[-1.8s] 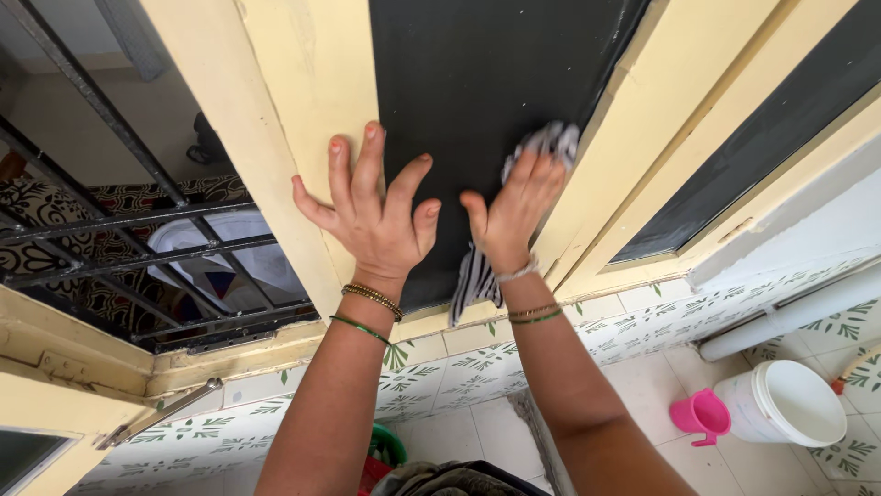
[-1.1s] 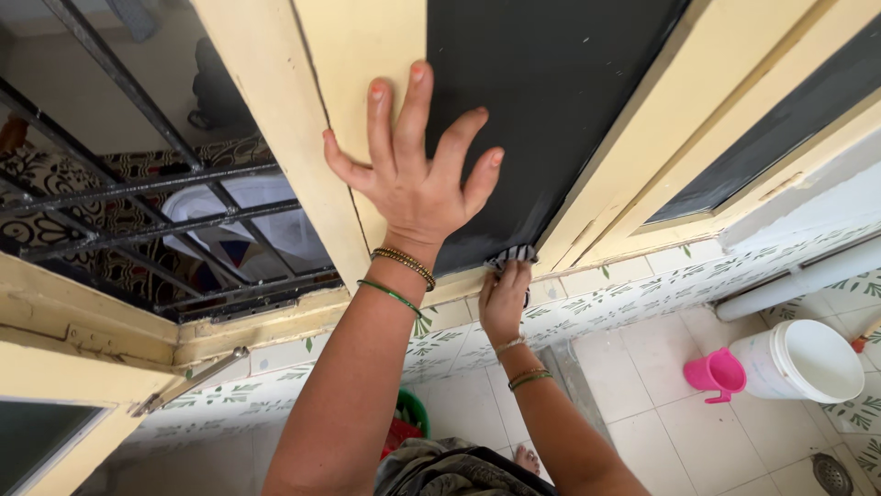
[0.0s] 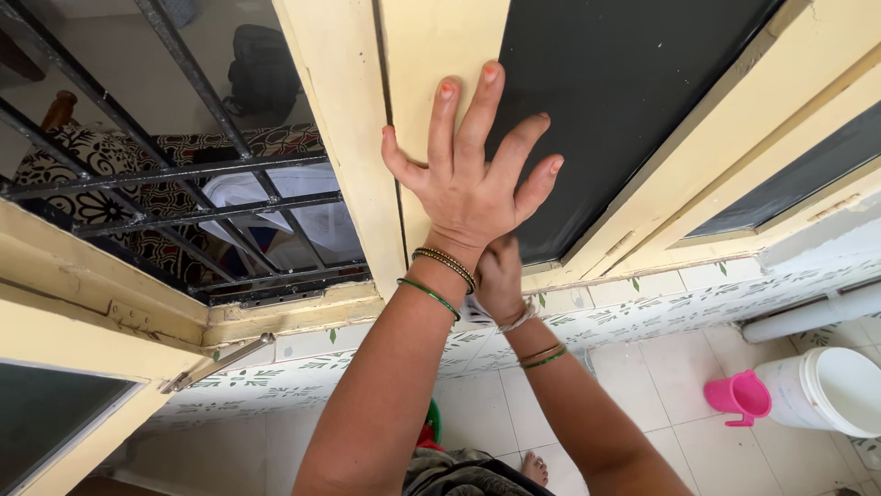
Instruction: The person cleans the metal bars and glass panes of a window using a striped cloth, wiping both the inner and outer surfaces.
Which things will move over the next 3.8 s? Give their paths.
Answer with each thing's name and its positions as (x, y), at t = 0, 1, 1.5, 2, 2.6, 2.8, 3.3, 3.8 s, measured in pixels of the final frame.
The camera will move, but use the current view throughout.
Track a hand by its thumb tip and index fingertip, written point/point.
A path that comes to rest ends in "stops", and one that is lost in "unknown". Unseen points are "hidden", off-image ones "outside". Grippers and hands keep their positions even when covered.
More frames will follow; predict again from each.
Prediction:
black and white striped cloth: (475, 306) (525, 267) (510, 271) (590, 205) (581, 222) (550, 264) (552, 269) (533, 266)
right hand: (469, 257)/(471, 243) (515, 263)/(525, 249) (507, 267)/(508, 260) (585, 222)/(586, 206) (575, 234)/(589, 211) (550, 264)/(572, 238) (510, 281)/(550, 247) (494, 290)/(513, 260)

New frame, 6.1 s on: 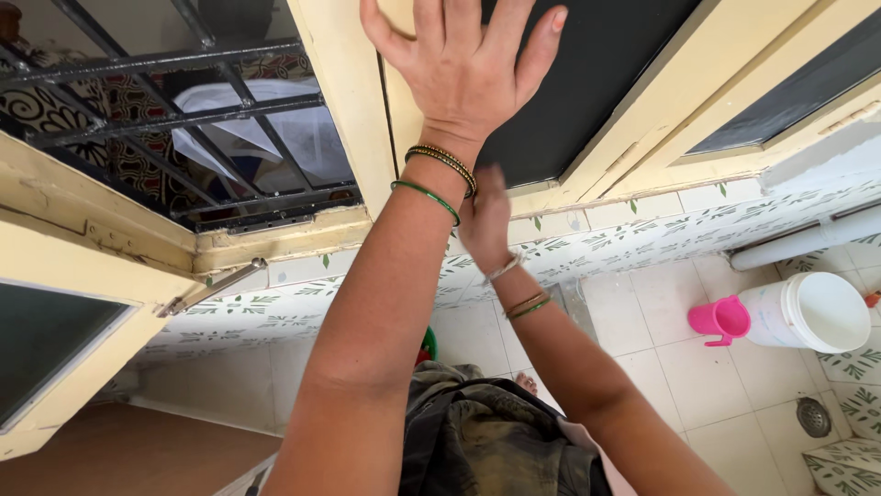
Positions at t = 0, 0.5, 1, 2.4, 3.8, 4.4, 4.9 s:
black and white striped cloth: hidden (351, 252) (507, 228) (742, 176) (454, 377) (369, 368) (30, 463)
cream-framed glass window shutter with ring handle: (48, 338) (48, 338) (48, 338) hidden hidden (202, 334) (100, 248)
left hand: (552, 5)/outside (562, 12)/outside (513, 117)/(499, 82) (608, 264)/(585, 215) (422, 411)/(413, 402) outside outside
right hand: (462, 183)/(467, 176) (440, 231)/(441, 218) (557, 210)/(555, 202) (718, 205)/(727, 181) (496, 337)/(499, 327) (377, 353)/(370, 344) (14, 418)/outside

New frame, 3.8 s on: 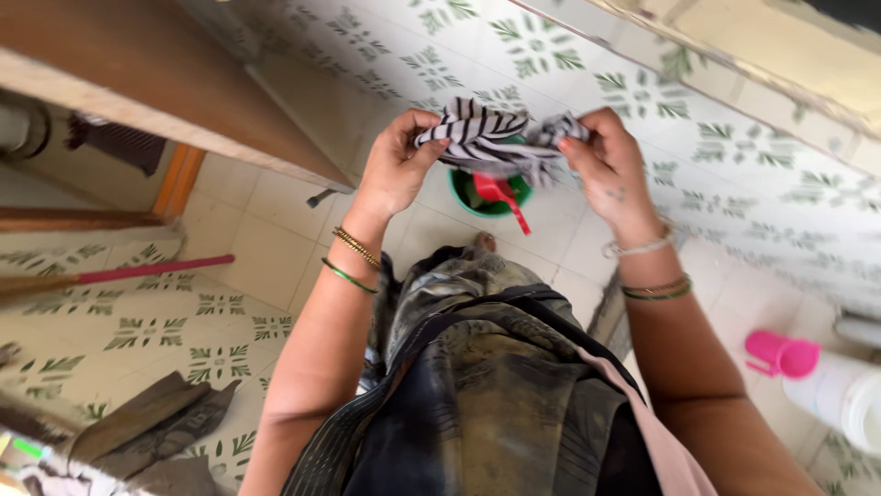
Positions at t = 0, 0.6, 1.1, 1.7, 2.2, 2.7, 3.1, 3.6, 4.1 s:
black and white striped cloth: (496, 141) (433, 40) outside outside outside outside hidden hidden hidden
left hand: (444, 141)/(442, 127) outside outside outside outside outside outside outside outside
right hand: (565, 142)/(576, 134) (454, 24)/(455, 8) outside outside unknown

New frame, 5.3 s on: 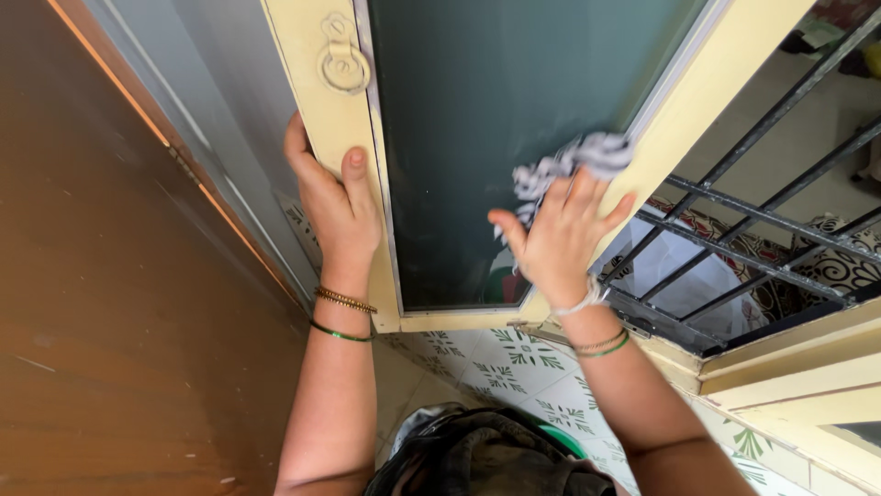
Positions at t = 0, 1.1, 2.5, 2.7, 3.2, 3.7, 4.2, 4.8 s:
black and white striped cloth: (562, 171) (448, 128) (437, 337) (484, 340) (553, 181) (511, 271) (489, 341) (414, 238)
cream-framed glass window shutter with ring handle: (509, 90) (517, 114) hidden (506, 154) (500, 163) (502, 163) (529, 138) (588, 133)
left hand: (356, 148)/(302, 111) (327, 158)/(281, 122) unknown
right hand: (492, 213)/(559, 177) (434, 110)/(462, 49) (453, 334)/(433, 323) (493, 306)/(474, 309) (521, 163)/(587, 101) (486, 273)/(491, 251) (493, 302)/(489, 296) (368, 171)/(392, 89)

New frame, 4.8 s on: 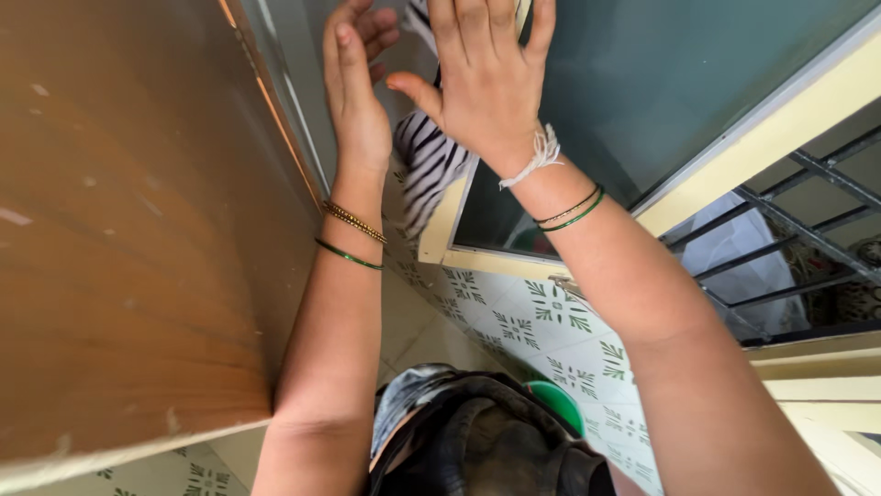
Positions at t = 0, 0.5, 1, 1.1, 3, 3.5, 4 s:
black and white striped cloth: (429, 154) (434, 241) (460, 170) (463, 178) (455, 135) (459, 130) (461, 124)
cream-framed glass window shutter with ring handle: (633, 76) (637, 88) (668, 85) (648, 89) (597, 51) (574, 53) (570, 60)
left hand: (340, 37)/outside (430, 37)/(449, 9) (425, 58)/(428, 40) (426, 90)/(424, 76) (476, 41)/(438, 58) (489, 28)/(443, 48) (468, 28)/outside
right hand: (397, 72)/outside (419, 228)/(429, 186) (451, 151)/(456, 105) (456, 155)/(451, 117) outside outside (648, 9)/outside

